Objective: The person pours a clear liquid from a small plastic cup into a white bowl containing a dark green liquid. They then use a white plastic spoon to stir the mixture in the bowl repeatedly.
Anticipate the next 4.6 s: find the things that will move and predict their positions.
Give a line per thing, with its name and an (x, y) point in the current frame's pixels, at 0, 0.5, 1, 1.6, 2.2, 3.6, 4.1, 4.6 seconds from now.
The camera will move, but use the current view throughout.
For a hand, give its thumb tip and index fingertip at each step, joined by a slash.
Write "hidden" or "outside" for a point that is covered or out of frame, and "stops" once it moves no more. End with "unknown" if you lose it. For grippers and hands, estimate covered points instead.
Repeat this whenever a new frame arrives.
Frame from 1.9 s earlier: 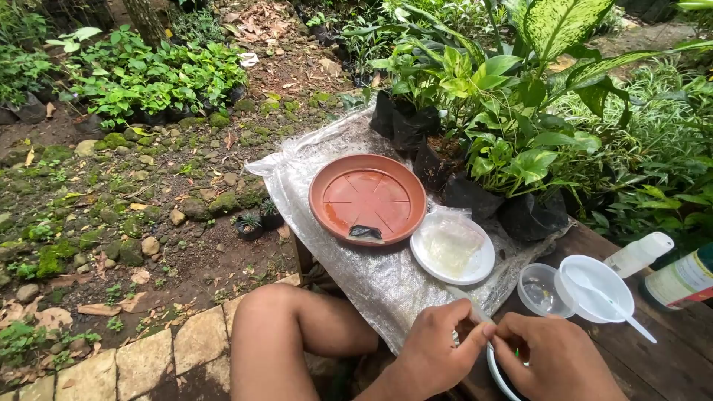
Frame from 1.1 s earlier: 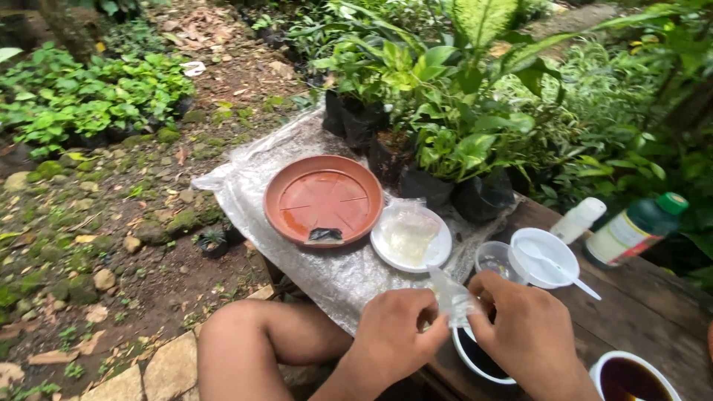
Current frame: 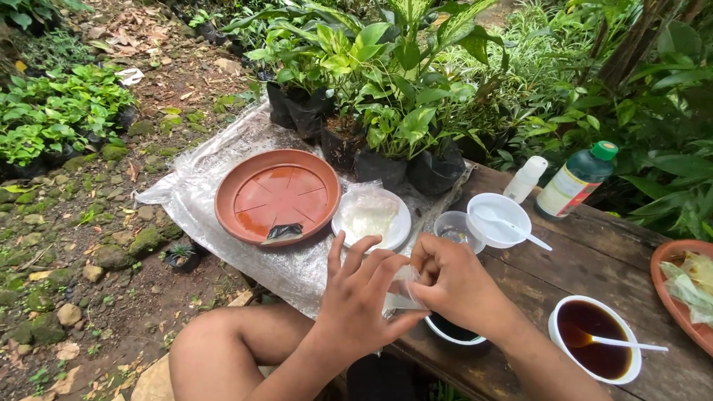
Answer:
small clear plastic bag: (402, 292) (414, 300) (419, 302) (415, 301) (412, 296) (410, 291) (382, 284) (386, 282)
white plastic spoon, green-stained: hidden hidden (444, 318) (444, 318) (444, 318) (444, 318) (444, 318) (458, 322)
left hand: (429, 305)/(403, 268) (431, 315)/(416, 277) (439, 322)/(419, 290) (435, 328)/(419, 287) (434, 318)/(424, 275) (434, 315)/(415, 269) (408, 302)/(388, 260) (408, 298)/(392, 255)
right hand: (418, 285)/(426, 277) (401, 298)/(419, 276) (428, 285)/(413, 267) (434, 305)/(406, 258) (429, 280)/(424, 258) (422, 275)/(415, 264) (434, 277)/(438, 256) (478, 318)/(490, 317)

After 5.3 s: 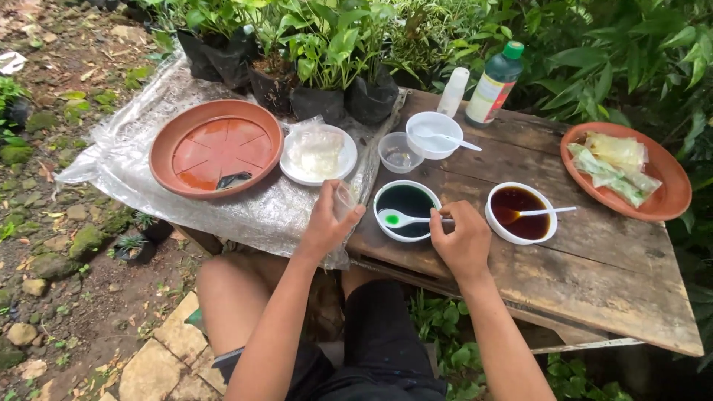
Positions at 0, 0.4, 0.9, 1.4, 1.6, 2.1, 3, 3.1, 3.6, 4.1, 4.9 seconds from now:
small clear plastic bag: (344, 202) (350, 203) (348, 203) (348, 204) (346, 202) (354, 203) (349, 209) (349, 208) (347, 214) (349, 216) (359, 198)
white plastic spoon, green-stained: (414, 219) (415, 221) (416, 220) (416, 216) (419, 216) (421, 207) (417, 221) (417, 220) (418, 203) (426, 205) (427, 209)
left hand: (364, 207)/(348, 192) (375, 212)/(351, 196) (374, 211)/(351, 196) (373, 214)/(352, 197) (366, 209)/(351, 194) (372, 210)/(356, 201) (372, 217)/(353, 200) (372, 215)/(354, 202) (369, 221)/(351, 211) (372, 223)/(348, 214) (380, 209)/(363, 192)
right hand: (433, 210)/(438, 218) (435, 210)/(444, 217) (443, 208)/(451, 208) (447, 229)/(461, 210) (452, 229)/(459, 216) (454, 229)/(467, 216) (441, 239)/(443, 232) (446, 236)/(447, 228) (444, 210)/(438, 208) (451, 217)/(446, 214) (454, 221)/(448, 215)

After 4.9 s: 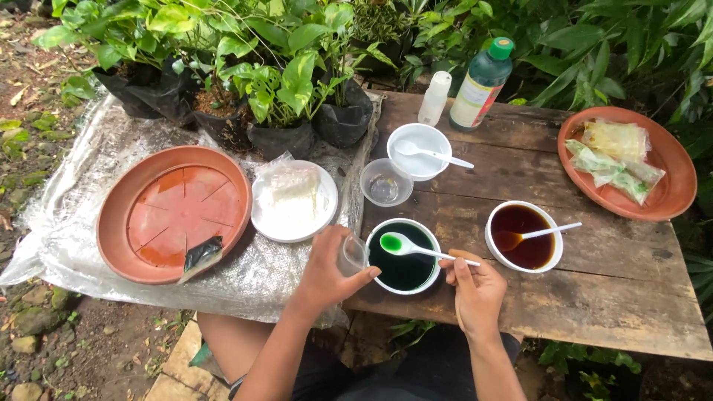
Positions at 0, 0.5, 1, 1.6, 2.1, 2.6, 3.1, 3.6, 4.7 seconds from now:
white plastic spoon, green-stained: (428, 252) (428, 252) (428, 249) (399, 262) (364, 264) (433, 255) (430, 249) (428, 246) (429, 253)
right hand: (459, 260)/(450, 251) (461, 261)/(455, 253) (463, 259)/(457, 251) (436, 270)/(431, 262) (374, 278)/(363, 277) (480, 257)/(471, 256) (463, 263)/(454, 254) (457, 263)/(449, 252) (461, 266)/(454, 259)

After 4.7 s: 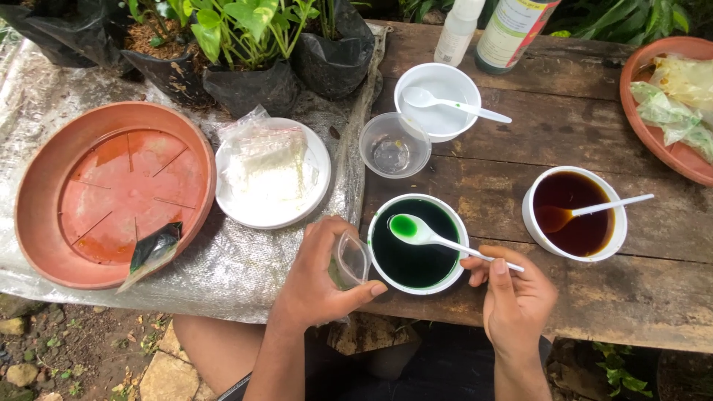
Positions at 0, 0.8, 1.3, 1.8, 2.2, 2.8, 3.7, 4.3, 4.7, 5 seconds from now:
white plastic spoon, green-stained: (452, 245) (452, 265) (421, 273) (353, 285) (468, 259) (465, 250) (461, 244) (469, 259) (420, 270) (407, 283)
left hand: (384, 286)/(359, 246) (387, 296)/(368, 242) (386, 302)/(369, 245) (378, 284)/(368, 239) (385, 298)/(368, 242) (391, 292)/(371, 238) stops
right hand: (494, 260)/(482, 250) (508, 280)/(493, 270) (465, 280)/(450, 271) (363, 309)/(353, 301) (536, 266)/(511, 264) (517, 249)/(494, 250) (513, 250)/(490, 246) (530, 273)/(507, 265) (465, 286)/(439, 276) (451, 302)/(420, 291)

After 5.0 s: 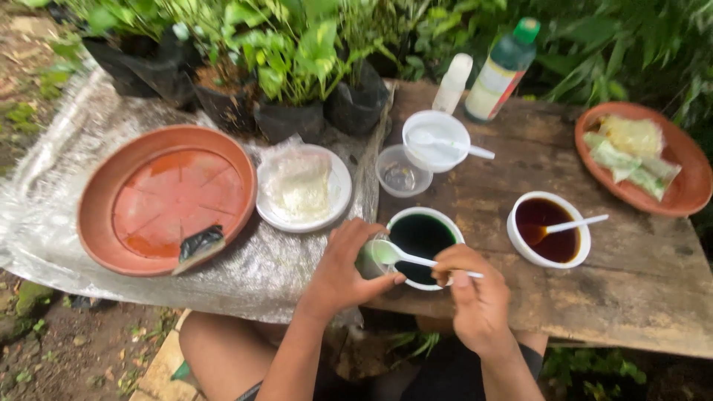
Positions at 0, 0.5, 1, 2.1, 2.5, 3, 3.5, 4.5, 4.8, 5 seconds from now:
small clear plastic bag: (375, 257) (372, 251) stops
white plastic spoon, green-stained: (423, 262) (462, 252) (459, 246) (457, 250) (459, 250) (458, 249) (460, 252) (460, 252) (458, 251) (453, 249)
left hand: (405, 278)/(388, 234) (404, 268)/(376, 246) (395, 258)/(375, 246) (394, 260)/(378, 235) (396, 265)/(376, 239) (397, 265)/(376, 237) (396, 263)/(375, 237) (396, 265)/(376, 238) (398, 264)/(377, 244) (399, 257)/(376, 245)
right hand: (459, 271)/(433, 270) (502, 260)/(483, 255) (499, 255)/(483, 244) (495, 255)/(476, 251) (497, 255)/(477, 250) (496, 256)/(477, 250) (499, 259)/(479, 253) (500, 260)/(481, 254) (499, 261)/(480, 254) (492, 258)/(476, 249)

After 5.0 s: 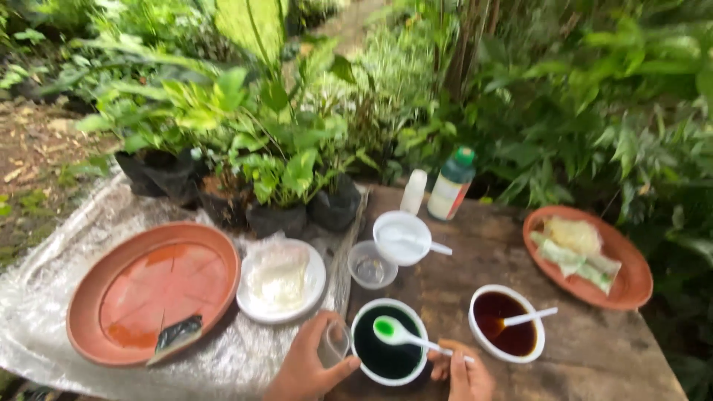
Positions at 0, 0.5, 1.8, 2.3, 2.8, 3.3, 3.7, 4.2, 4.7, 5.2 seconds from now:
white plastic spoon, green-stained: (421, 342) (426, 338) (428, 334) (424, 341) (424, 330) (422, 335) (422, 343) (425, 354) (424, 363) (430, 356)
left hand: (361, 350)/(343, 338) (360, 352)/(338, 337) (361, 367)/(344, 332) (360, 365)/(341, 338) stops
right hand: (457, 351)/(443, 342) (464, 350)/(451, 339) (471, 336)/(455, 336) (460, 342)/(444, 344) (458, 344)/(442, 337) (458, 344)/(440, 341) (457, 346)/(441, 344) (463, 349)/(447, 352) (463, 352)/(448, 358) (476, 352)/(458, 355)

